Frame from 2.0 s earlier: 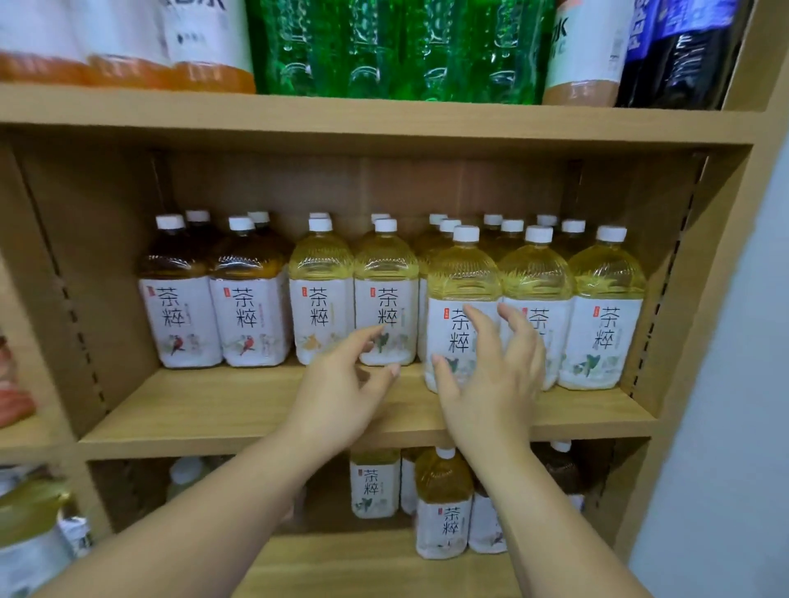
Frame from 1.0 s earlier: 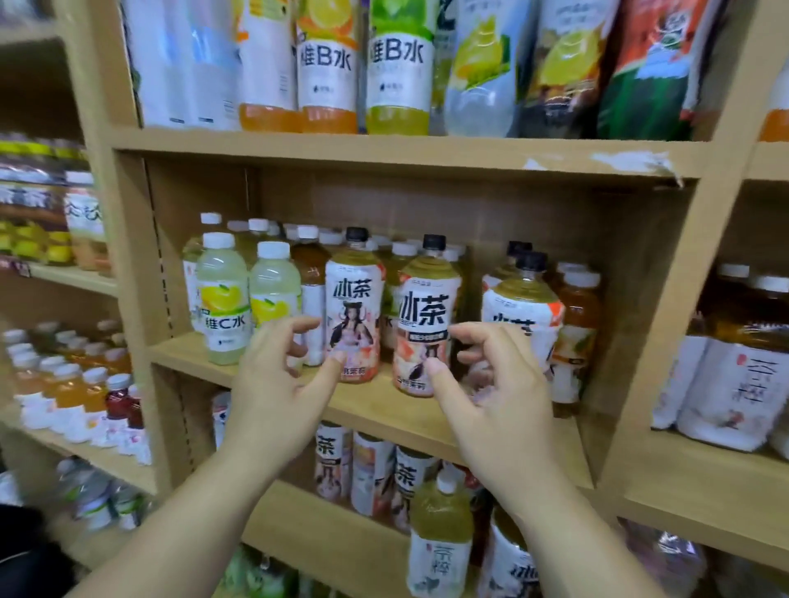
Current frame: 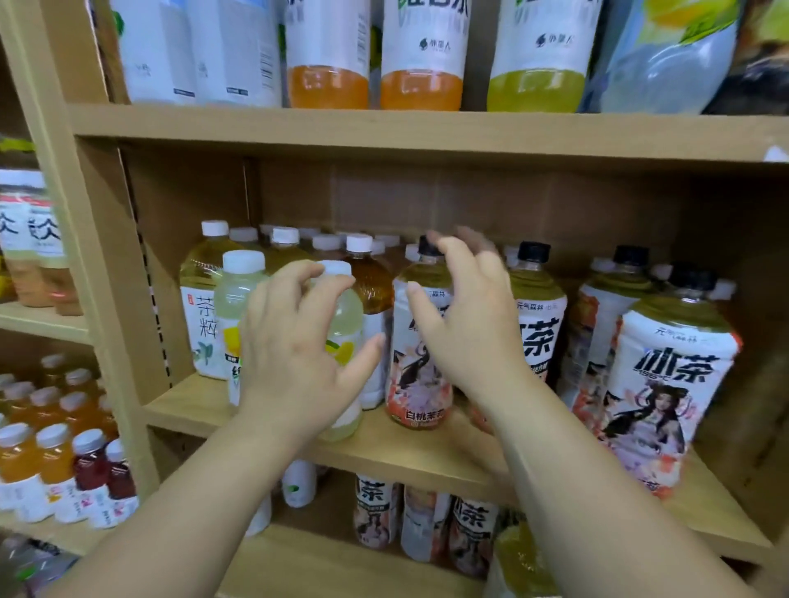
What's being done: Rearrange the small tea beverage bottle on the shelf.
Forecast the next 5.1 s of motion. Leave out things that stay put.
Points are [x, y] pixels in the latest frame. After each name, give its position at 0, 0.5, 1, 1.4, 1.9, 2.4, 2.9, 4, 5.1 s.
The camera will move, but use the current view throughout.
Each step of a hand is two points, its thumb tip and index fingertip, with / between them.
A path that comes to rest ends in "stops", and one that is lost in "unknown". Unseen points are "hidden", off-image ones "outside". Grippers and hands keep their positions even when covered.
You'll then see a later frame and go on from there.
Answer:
black-capped iced tea bottle: [419, 345] [433, 348] [483, 464] outside [374, 575] [373, 539] [368, 530] stops
iced tea bottle with black label stripe: [530, 327] [530, 327] [530, 327] [530, 327] [530, 327] [530, 327] [530, 327] [519, 339] outside
left hand: [376, 334]/[343, 284] [429, 370]/[404, 293] [528, 522]/[489, 369] outside/[426, 540] outside/[380, 512] [372, 562]/[360, 514] [365, 558]/[348, 492] [552, 356]/[498, 265] outside/[448, 527]
right hand: [411, 283]/[429, 235] [435, 278]/[437, 247] [491, 369]/[507, 338] [404, 553]/[422, 513] [368, 536]/[384, 509] [367, 500]/[378, 474] [373, 499]/[391, 477] [631, 393]/[722, 332] [462, 544]/[467, 501]

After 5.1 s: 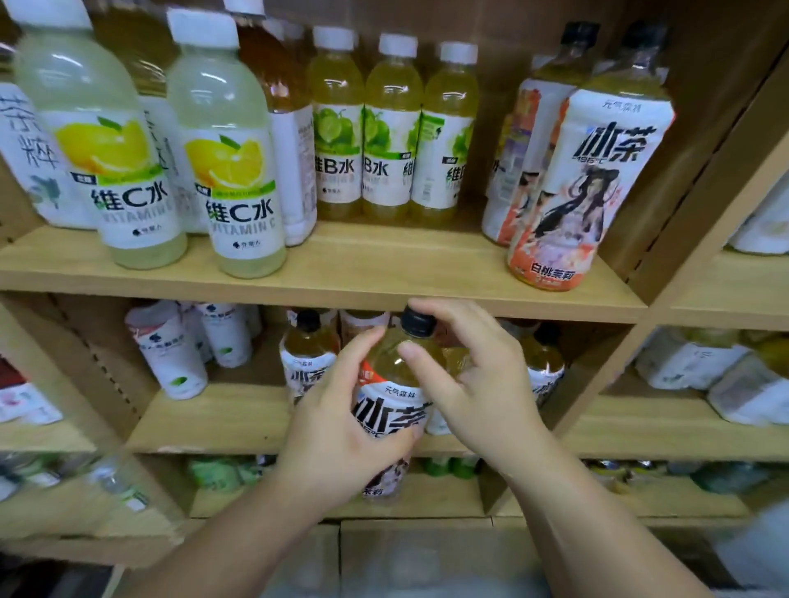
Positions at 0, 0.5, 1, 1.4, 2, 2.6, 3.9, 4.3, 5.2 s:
iced tea bottle with black label stripe: [392, 404] [375, 393] [365, 369] [369, 360] stops
square green tea bottle with white cap: [446, 395] [446, 395] [446, 395] [435, 383] [464, 404] [563, 490] [735, 386] [723, 383] [728, 377]
left hand: [422, 435]/[393, 331] [382, 419]/[357, 346] [357, 407]/[292, 336] [368, 400]/[348, 347] [467, 435]/[457, 356] [584, 510]/[562, 426] [754, 402]/[715, 350] [727, 393]/[686, 370] [755, 382]/[738, 367]
right hand: [407, 341]/[410, 306] [376, 356]/[381, 338] [375, 337]/[375, 321] [423, 352]/[429, 342] [475, 386]/[481, 362] [583, 424]/[580, 393] [761, 399]/[763, 392] [745, 395]/[742, 408] outside/[781, 370]

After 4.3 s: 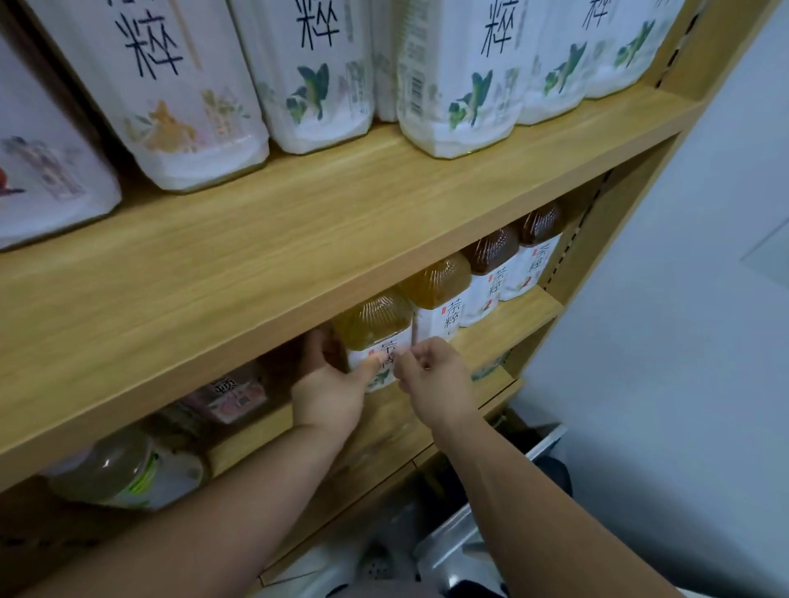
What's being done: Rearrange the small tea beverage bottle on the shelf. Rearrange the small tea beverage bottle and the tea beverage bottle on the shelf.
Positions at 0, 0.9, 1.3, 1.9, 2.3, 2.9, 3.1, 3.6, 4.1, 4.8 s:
left hand: [380, 351]/[339, 336] [295, 415]/[257, 409] unknown
right hand: [398, 345]/[403, 360] [345, 369]/[336, 367] outside unknown

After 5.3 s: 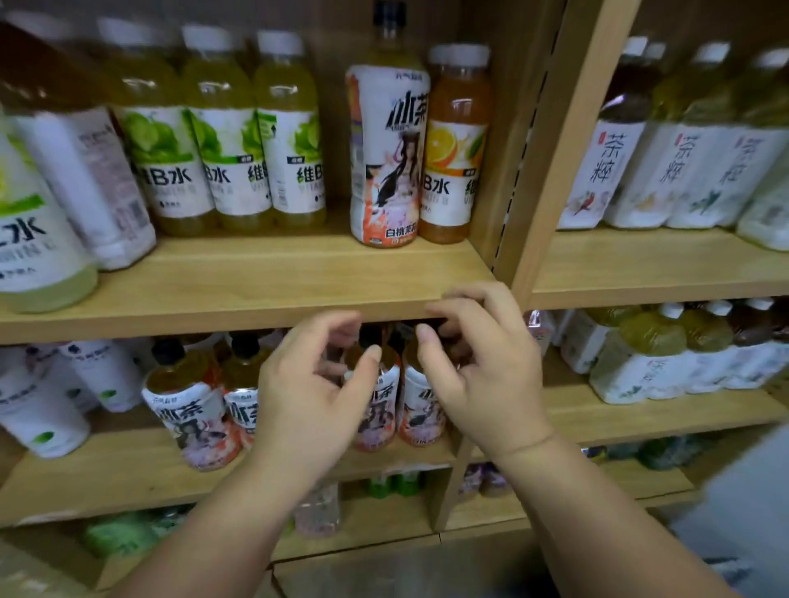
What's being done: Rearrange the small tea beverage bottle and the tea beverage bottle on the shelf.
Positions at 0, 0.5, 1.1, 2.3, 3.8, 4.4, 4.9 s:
black-capped iced tea bottle: [191, 408] [191, 408] [191, 408] [191, 408] [191, 408] [184, 392] [185, 394]
black-capped iced tea bottle: [388, 136] [389, 139] [367, 158] [315, 418] [314, 395] stops
left hand: [373, 349]/[359, 312] [407, 189]/[352, 132] [391, 223]/[339, 136] [329, 466]/[299, 409] [258, 440]/[183, 430] [263, 410]/[156, 380] [240, 423]/[146, 379]
right hand: [427, 323]/[431, 305] [427, 233]/[433, 189] [388, 253]/[411, 171] [330, 450]/[331, 413] [316, 406]/[337, 350] [310, 408]/[338, 356] [308, 408]/[331, 356]

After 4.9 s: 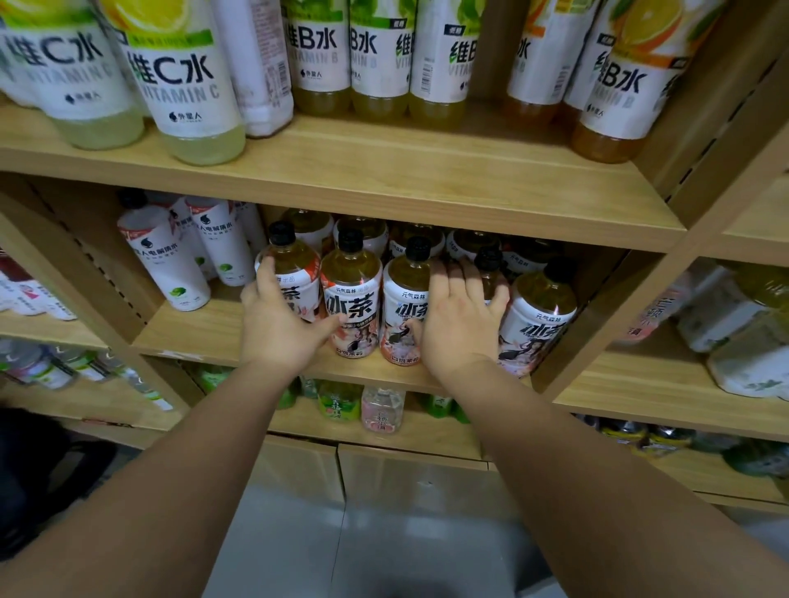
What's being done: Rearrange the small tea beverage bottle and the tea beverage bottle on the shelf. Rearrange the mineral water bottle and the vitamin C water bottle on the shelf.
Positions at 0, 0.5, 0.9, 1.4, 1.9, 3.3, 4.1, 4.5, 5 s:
black-capped iced tea bottle: [292, 279] [292, 295] stops
clear water bottle with pink label: [382, 408] [382, 408] [382, 408] [387, 407] [383, 406] [503, 487] [781, 382] [716, 351] [672, 335]
lemon vitamin C water bottle: hidden hidden hidden hidden hidden [610, 322] [610, 322] [610, 322] [604, 307]
left hand: [342, 314]/[267, 254] [350, 387]/[310, 351] [382, 455]/[358, 422] [389, 429]/[377, 396] [377, 427]/[373, 398] [496, 552]/[490, 436] [776, 414]/[748, 327] [667, 357]/[633, 301] [640, 308]/[612, 261]
right hand: [406, 315]/[436, 269] [438, 390]/[439, 378] [435, 456]/[435, 432] [397, 424]/[406, 401] [382, 405]/[387, 407] [516, 484]/[523, 454] outside [715, 325]/[749, 333] [679, 305]/[675, 278]

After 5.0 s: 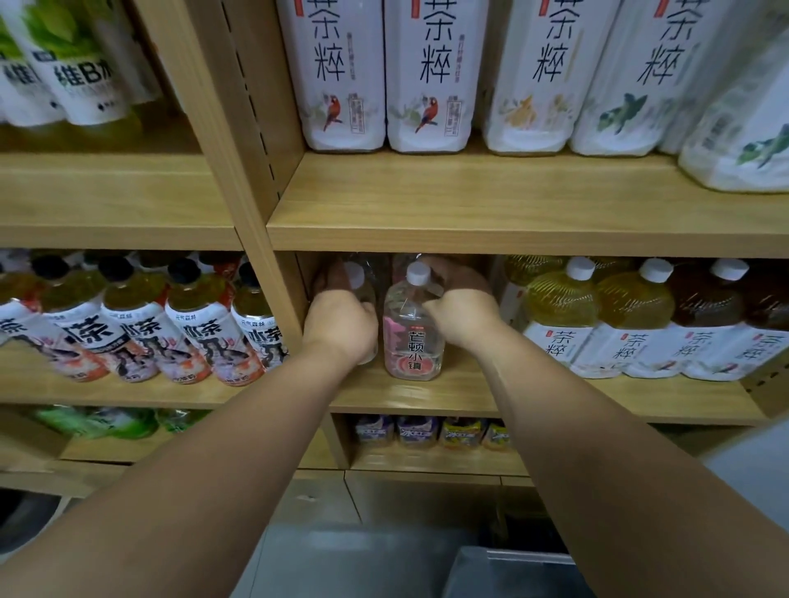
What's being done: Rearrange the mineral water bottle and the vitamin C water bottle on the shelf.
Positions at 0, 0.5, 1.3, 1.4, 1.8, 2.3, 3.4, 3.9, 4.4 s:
lemon vitamin C water bottle: [359, 302] [360, 342] [149, 342] [74, 334] outside outside outside [54, 52] outside
left hand: [363, 300]/[338, 257] [361, 320]/[340, 297] [71, 247]/[77, 219] outside outside outside outside outside outside
right hand: [410, 294]/[411, 266] [414, 310]/[430, 306] [99, 415]/[147, 280] [23, 403]/[67, 266] outside outside outside [50, 101]/[84, 65] outside

